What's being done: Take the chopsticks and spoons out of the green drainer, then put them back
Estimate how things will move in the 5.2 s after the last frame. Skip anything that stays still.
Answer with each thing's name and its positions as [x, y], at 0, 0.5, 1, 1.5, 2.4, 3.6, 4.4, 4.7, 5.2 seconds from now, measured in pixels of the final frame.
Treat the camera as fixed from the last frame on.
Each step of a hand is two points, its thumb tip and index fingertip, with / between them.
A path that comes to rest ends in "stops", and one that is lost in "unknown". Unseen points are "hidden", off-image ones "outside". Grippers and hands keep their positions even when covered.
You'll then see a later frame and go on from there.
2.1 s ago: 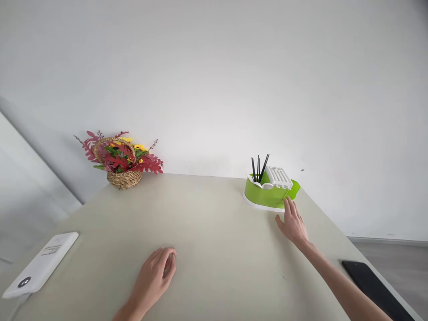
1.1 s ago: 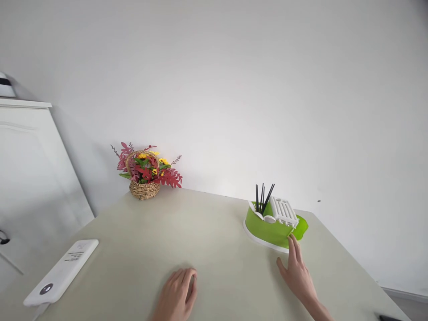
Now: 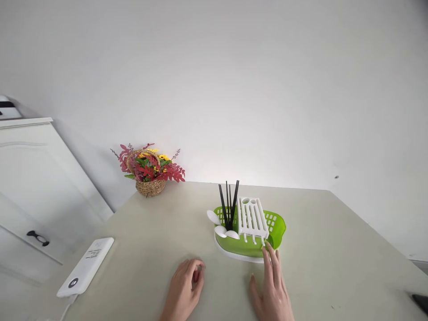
bunch of black chopsticks: [229, 207] [229, 207] [229, 207] [242, 216] [184, 193] [159, 247] [155, 256] stops
bunch of white spoons: [221, 228] [221, 228] [221, 228] [221, 228] [221, 228] [221, 228] [221, 228] [221, 228] [220, 241]
left hand: [201, 270]/[204, 272] [202, 268]/[204, 269] [191, 240]/[193, 244] [239, 199]/[230, 197] [152, 173]/[155, 178] [172, 216]/[172, 215] [195, 208]/[200, 201] [230, 235]/[231, 232] [236, 245]/[226, 240]
right hand: [257, 274]/[264, 250] [262, 283]/[263, 254] [286, 294]/[288, 264] [295, 289]/[293, 274] [298, 289]/[294, 279] [295, 291]/[293, 285] [294, 291]/[292, 286] [293, 291]/[290, 286] [294, 291]/[289, 286]

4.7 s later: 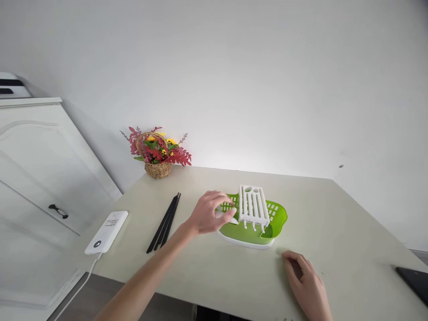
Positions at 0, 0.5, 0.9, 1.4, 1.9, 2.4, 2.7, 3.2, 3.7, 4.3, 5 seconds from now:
green utensil drainer: [251, 221] [251, 221] [251, 221] [251, 221] [251, 221] [251, 221] [251, 221] [251, 221] [251, 221] [255, 212] [200, 180]
bunch of white spoons: [223, 214] [224, 215] [229, 214] [230, 207] [185, 193] [183, 221] [183, 224] [187, 224] [187, 220] stops
left hand: [234, 210]/[234, 209] [238, 221]/[229, 216] [239, 223]/[233, 212] [237, 214]/[232, 208] [182, 176]/[180, 188] [196, 205]/[185, 210] [196, 209]/[186, 212] [197, 202]/[192, 205] [187, 179]/[190, 180] [272, 218]/[274, 198] [199, 170]/[201, 162]

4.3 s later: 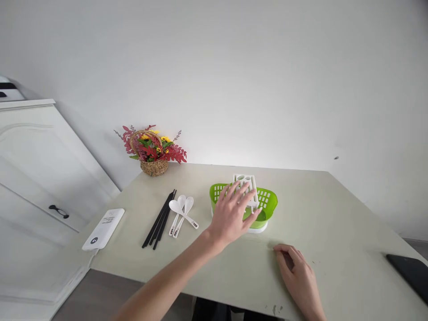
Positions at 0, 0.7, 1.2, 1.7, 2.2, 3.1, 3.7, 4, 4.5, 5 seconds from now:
green utensil drainer: [245, 206] [194, 176] [187, 179] [183, 179] stops
bunch of black chopsticks: [160, 221] [160, 221] [160, 221] [160, 221] [160, 221] [158, 224] [157, 220] [150, 216] [212, 231] [225, 229]
left hand: [260, 211]/[261, 191] [192, 167]/[194, 159] [183, 170]/[185, 161] [163, 189]/[169, 182] [189, 269]/[193, 276] [159, 234]/[154, 230] [155, 227]/[153, 226] [147, 231]/[149, 223] [208, 241]/[209, 240] [214, 261]/[225, 228]

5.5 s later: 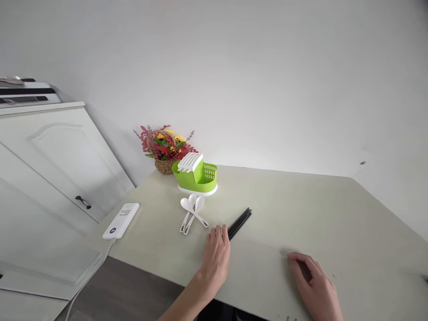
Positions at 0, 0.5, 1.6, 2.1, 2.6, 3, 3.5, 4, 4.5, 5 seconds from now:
bunch of white spoons: [193, 212] [193, 212] [194, 210] [195, 211] [196, 211] [224, 212] [269, 226] [273, 230] [274, 232] [270, 236]
left hand: [221, 249]/[227, 228] [214, 234]/[209, 223] [194, 216]/[185, 217] [192, 218]/[186, 222] [190, 217]/[186, 219] [217, 221]/[214, 225] [263, 233]/[257, 231] [265, 237]/[263, 237] [269, 244]/[264, 244] [198, 161]/[197, 154]

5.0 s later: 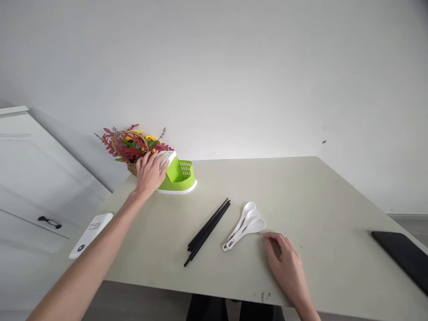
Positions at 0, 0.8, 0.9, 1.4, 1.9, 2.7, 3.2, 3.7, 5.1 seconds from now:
green utensil drainer: [172, 175] [227, 177] [231, 177] [238, 182] stops
pair of black chopsticks: hidden hidden hidden hidden hidden hidden hidden [209, 227] [182, 232]
left hand: [167, 163]/[166, 155] [232, 164]/[233, 157] [238, 166]/[239, 158] [228, 181]/[227, 166] [209, 201]/[213, 196] [202, 244]/[201, 245] [200, 241]/[200, 249] [194, 242]/[195, 243] [181, 247]/[188, 246]
right hand: [269, 242]/[265, 240] [265, 242]/[261, 241] [265, 243]/[262, 241] [266, 243]/[262, 242] [267, 243]/[263, 241] [268, 244]/[264, 242] [268, 244]/[264, 242] [271, 243]/[266, 242] [168, 234]/[171, 243]

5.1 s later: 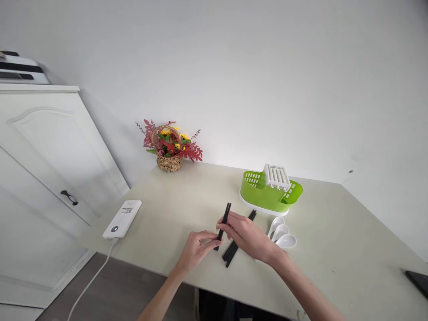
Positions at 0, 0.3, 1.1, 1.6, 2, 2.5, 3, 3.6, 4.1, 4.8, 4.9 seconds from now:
pair of black chopsticks: [223, 226] [225, 228] [274, 150] [260, 168] stops
pair of black chopsticks: hidden hidden hidden hidden hidden hidden hidden [236, 227] [237, 222] [239, 207] [239, 206]
left hand: [221, 241]/[224, 242] [223, 244]/[225, 245] [216, 224]/[213, 221] [217, 216]/[213, 204] [216, 216]/[213, 204] [218, 222]/[216, 210] [228, 242]/[225, 233] [225, 238]/[225, 230] [230, 226]/[230, 227] [231, 215]/[233, 218] [235, 213]/[235, 217]
right hand: [221, 224]/[218, 234] [228, 216]/[227, 225] [291, 125]/[281, 143] [262, 150]/[263, 159] [260, 159]/[265, 154] [260, 177]/[268, 163] [300, 209]/[299, 194] [315, 258]/[315, 254] stops

